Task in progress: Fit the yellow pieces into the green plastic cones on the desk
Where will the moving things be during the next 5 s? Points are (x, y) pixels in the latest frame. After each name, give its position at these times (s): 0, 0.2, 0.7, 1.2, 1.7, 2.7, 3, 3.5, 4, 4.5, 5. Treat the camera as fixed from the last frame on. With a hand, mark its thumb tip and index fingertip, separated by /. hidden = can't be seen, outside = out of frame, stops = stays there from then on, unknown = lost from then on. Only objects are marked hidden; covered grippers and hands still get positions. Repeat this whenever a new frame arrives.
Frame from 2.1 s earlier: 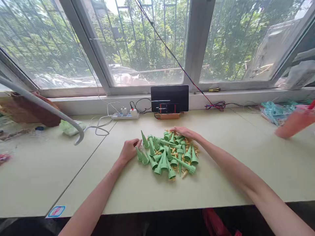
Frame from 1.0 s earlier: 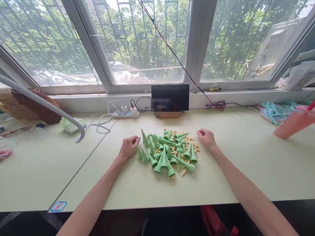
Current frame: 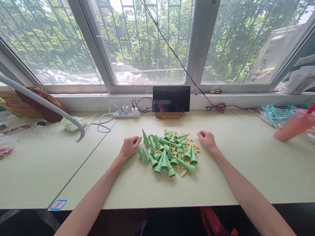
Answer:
green plastic cone: (140, 153) (140, 153) (140, 153) (138, 152) (137, 145) (135, 138) stops
green plastic cone: (145, 157) (145, 157) (145, 157) (143, 154) (140, 148) (140, 142) (140, 139) stops
left hand: (142, 138)/(139, 145) (141, 137)/(140, 144) (133, 143)/(132, 141) (149, 154)/(136, 144) (145, 146)/(140, 144) (151, 135)/(148, 140) (155, 142)/(151, 144) (159, 150)/(156, 151) (158, 150)/(156, 153) (158, 146)/(152, 153) (158, 146)/(155, 152)
right hand: (198, 133)/(198, 137) (198, 133)/(198, 137) (196, 130)/(196, 137) (194, 130)/(193, 134) (189, 137)/(188, 133) (192, 135)/(190, 134) (193, 135)/(190, 134) (193, 134)/(191, 135) (193, 134)/(192, 135) (184, 141)/(184, 145) (182, 188)/(186, 193)

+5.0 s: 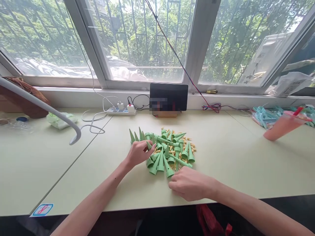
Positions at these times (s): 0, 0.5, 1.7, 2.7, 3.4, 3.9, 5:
green plastic cone: (169, 169) (169, 169) (169, 169) (164, 165) (156, 147) (155, 143) (155, 140)
left hand: (154, 145)/(151, 151) (161, 155)/(155, 163) (163, 157)/(158, 160) (169, 161)/(167, 164) (164, 148)/(163, 151) (161, 145)/(160, 146) (162, 143)/(160, 142)
right hand: (178, 188)/(182, 192) (170, 173)/(174, 177) (182, 155)/(183, 160) (176, 144)/(176, 146) (175, 146)/(177, 149) (179, 139)/(178, 141) (173, 167)/(174, 166)

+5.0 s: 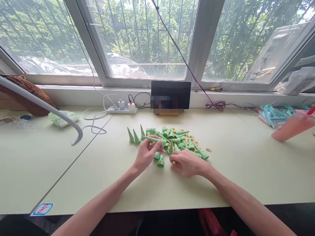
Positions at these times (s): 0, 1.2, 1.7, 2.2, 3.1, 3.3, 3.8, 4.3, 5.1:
green plastic cone: (156, 140) (160, 140) (162, 140) (164, 142) (163, 142) (164, 143) (165, 146) (163, 142) (166, 144)
left hand: (163, 142)/(162, 141) (163, 144)/(162, 149) (166, 145)/(165, 149) (168, 148)/(165, 151) (168, 150)/(165, 151) (168, 151)/(165, 151) (166, 151)/(170, 147) (164, 148)/(167, 144) (168, 152)/(171, 141)
right hand: (174, 166)/(175, 166) (174, 147)/(171, 149) (173, 148)/(171, 147) (172, 150)/(170, 150) (171, 151)/(170, 151) (171, 150)/(170, 151) (171, 148)/(170, 150) (169, 152)/(168, 145) (169, 151)/(169, 150)

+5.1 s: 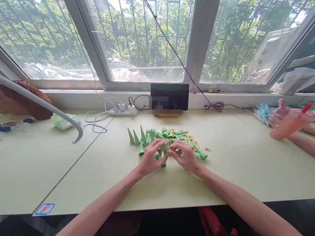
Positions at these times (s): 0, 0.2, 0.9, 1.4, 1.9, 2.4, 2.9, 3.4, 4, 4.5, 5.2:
right hand: (169, 152)/(169, 151) (168, 154)/(168, 153) (168, 153)/(165, 154) (168, 152)/(169, 158) (168, 152)/(167, 157) (166, 154)/(164, 161) (166, 152)/(166, 161) (167, 153)/(169, 161) (167, 152)/(166, 161) (166, 153)/(163, 161) (166, 152)/(169, 161)

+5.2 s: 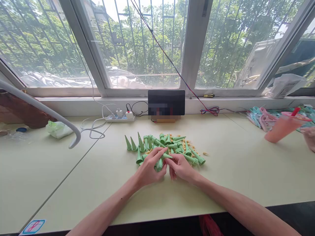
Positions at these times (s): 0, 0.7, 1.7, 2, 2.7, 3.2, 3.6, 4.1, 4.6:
left hand: (165, 164)/(169, 149) (159, 155)/(162, 149) (160, 155)/(157, 163) (160, 157)/(157, 164) (161, 155)/(165, 154) (155, 154)/(157, 163) (159, 156)/(157, 163) stops
right hand: (164, 159)/(168, 168) (168, 155)/(168, 164) (165, 161)/(169, 170) (166, 160)/(167, 170) (169, 155)/(169, 166) (167, 157)/(169, 164) (165, 161)/(167, 169) (162, 165)/(171, 173) (165, 163)/(169, 172)

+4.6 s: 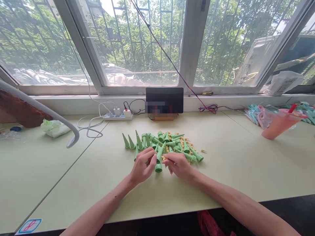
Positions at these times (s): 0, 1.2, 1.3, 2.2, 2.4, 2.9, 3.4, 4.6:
green plastic cone: (160, 153) (164, 155) (164, 155) (163, 153) (163, 154) (164, 156) (165, 155) (164, 162)
small yellow plastic piece: (164, 159) (168, 154) (168, 154) (167, 152) (168, 153) (168, 152) (169, 150) (169, 154)
left hand: (156, 154)/(156, 163) (161, 163)/(164, 158) (161, 163)/(164, 157) (164, 162)/(163, 159) (163, 162)/(161, 159) (163, 163)/(165, 158) (163, 159)/(166, 152) (163, 159)/(155, 168)
right hand: (163, 161)/(168, 169) (168, 153)/(170, 164) (169, 153)/(171, 164) (169, 151)/(169, 159) (169, 151)/(172, 160) (168, 151)/(175, 161) (169, 149)/(175, 161) (170, 153)/(176, 163)

